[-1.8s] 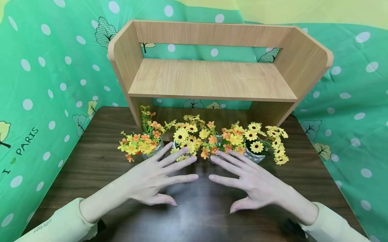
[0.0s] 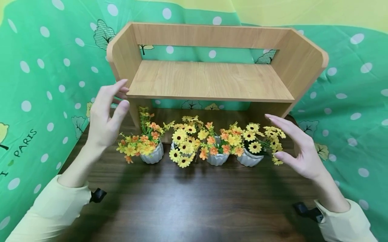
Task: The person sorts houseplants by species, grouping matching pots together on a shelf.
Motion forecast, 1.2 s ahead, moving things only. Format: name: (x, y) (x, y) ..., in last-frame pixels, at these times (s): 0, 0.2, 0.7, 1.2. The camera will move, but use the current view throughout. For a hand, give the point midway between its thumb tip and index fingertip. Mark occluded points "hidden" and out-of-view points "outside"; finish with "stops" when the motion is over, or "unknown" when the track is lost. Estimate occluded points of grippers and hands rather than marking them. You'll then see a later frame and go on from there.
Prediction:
left hand: (132, 90) (123, 81) (108, 62) (112, 48)
right hand: (279, 136) (283, 134) (295, 130) (304, 129)

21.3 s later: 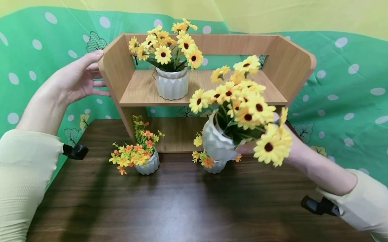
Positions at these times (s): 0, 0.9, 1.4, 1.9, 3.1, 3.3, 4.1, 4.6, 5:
white pot of yellow daisies: (232, 121) (252, 68) (249, 65) stops
right hand: (245, 130) (256, 74) (254, 68) (256, 69) (253, 69) (254, 69) (254, 69) (256, 71) (268, 73)

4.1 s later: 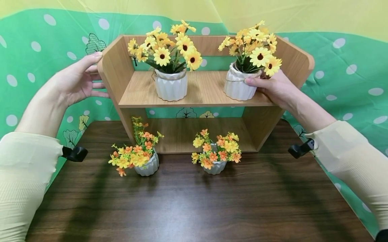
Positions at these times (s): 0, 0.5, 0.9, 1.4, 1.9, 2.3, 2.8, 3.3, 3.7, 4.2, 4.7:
right hand: (252, 70) (254, 72) (266, 74) (283, 88) (281, 107) (269, 122) (258, 139) (251, 148) (247, 152) (235, 155) (225, 157)

